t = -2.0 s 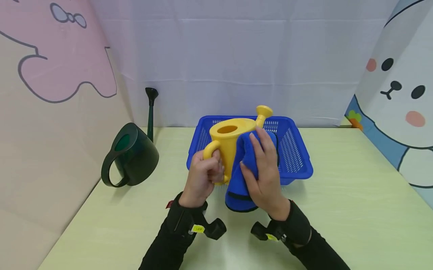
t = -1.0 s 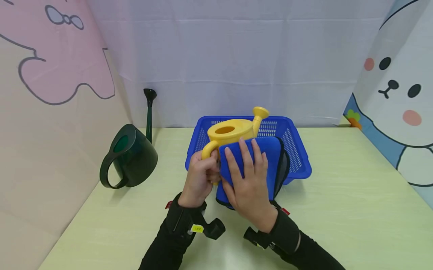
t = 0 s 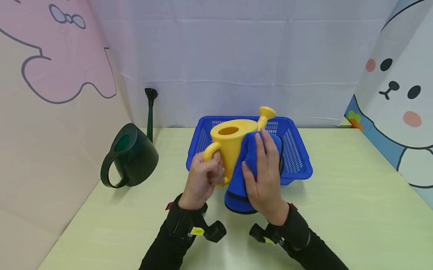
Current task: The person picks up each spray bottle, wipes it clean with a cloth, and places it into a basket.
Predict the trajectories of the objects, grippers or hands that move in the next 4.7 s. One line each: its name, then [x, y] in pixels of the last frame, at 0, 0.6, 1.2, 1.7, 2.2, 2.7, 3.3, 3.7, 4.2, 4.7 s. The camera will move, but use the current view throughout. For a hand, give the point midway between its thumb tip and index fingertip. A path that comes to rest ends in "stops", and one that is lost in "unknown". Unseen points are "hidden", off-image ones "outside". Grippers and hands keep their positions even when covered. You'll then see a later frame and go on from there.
right hand: [250, 149] [232, 161] [263, 140] [231, 163] [252, 150] [258, 143] [233, 162] [255, 147] [254, 145] [230, 164]

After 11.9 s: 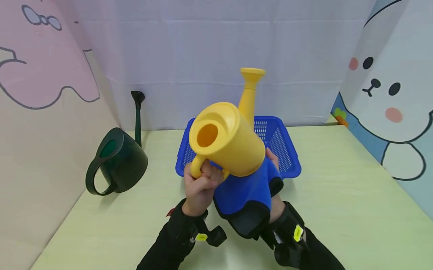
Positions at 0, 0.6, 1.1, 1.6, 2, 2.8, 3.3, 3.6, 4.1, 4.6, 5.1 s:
yellow watering can: [231, 140] [228, 137] [233, 139] [225, 141] [226, 137] [232, 149] [224, 140] [226, 139] [227, 148] [228, 149] [221, 145]
blue cloth with black trim: [248, 194] [249, 192] [274, 164] [263, 156] [254, 165] [266, 162] [251, 164] [250, 165] [246, 170] [248, 171] [241, 168]
left hand: [209, 179] [206, 176] [208, 176] [203, 171] [209, 168] [214, 177] [214, 172] [219, 165] [211, 181] [215, 180] [214, 173]
right hand: [259, 151] [263, 151] [280, 142] [252, 146] [219, 174] [272, 145] [230, 156] [216, 167] [247, 145] [252, 140] [226, 163]

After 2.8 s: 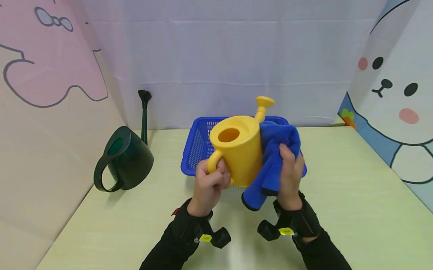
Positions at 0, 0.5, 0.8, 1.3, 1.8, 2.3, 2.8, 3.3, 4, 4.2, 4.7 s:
yellow watering can: [239, 149] [231, 140] [232, 138] [234, 147] [235, 148] [227, 145] [227, 143] [242, 152] [238, 147] [234, 144] [216, 137]
blue cloth with black trim: [272, 162] [258, 164] [256, 165] [252, 170] [254, 170] [247, 167] [248, 169] [272, 164] [253, 168] [256, 166] [247, 166]
left hand: [220, 176] [221, 171] [225, 164] [218, 180] [221, 178] [221, 172] [220, 173] [228, 187] [228, 183] [227, 178] [207, 168]
right hand: [278, 145] [237, 155] [223, 166] [254, 144] [258, 140] [232, 162] [233, 170] [281, 136] [247, 154] [237, 157] [226, 160]

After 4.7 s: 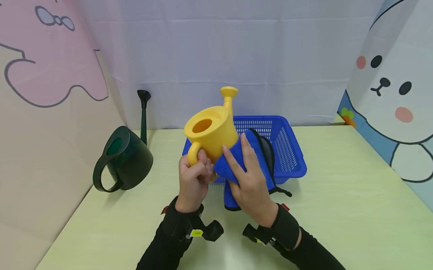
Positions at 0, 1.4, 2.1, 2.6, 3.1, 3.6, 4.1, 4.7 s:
yellow watering can: [215, 136] [232, 143] [222, 136] [227, 140] [229, 142] [213, 134] [220, 137] [233, 143]
blue cloth with black trim: [246, 165] [243, 172] [241, 167] [244, 165] [246, 166] [235, 168] [240, 168] [249, 164]
left hand: [206, 167] [220, 179] [208, 174] [219, 178] [218, 182] [201, 177] [212, 180] [223, 183]
right hand: [225, 159] [262, 144] [237, 156] [246, 150] [246, 151] [233, 158] [239, 153] [251, 147]

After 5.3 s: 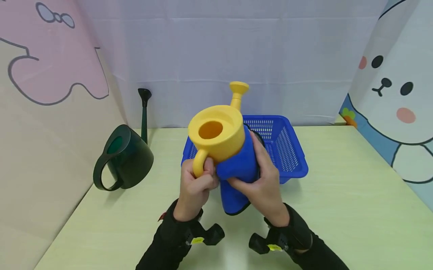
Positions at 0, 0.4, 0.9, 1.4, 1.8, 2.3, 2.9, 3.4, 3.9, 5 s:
yellow watering can: [218, 135] [210, 133] [223, 136] [235, 141] [227, 141] [219, 140] [238, 146] [234, 144] [236, 141] [226, 139]
blue cloth with black trim: [239, 167] [234, 168] [240, 167] [250, 165] [246, 167] [244, 167] [265, 164] [252, 167] [250, 174] [244, 171]
left hand: [210, 178] [204, 174] [216, 177] [225, 181] [219, 178] [210, 172] [224, 182] [226, 179] [227, 177] [220, 181]
right hand: [239, 154] [233, 156] [241, 152] [252, 146] [245, 156] [231, 174] [272, 140] [245, 162] [233, 178] [244, 147]

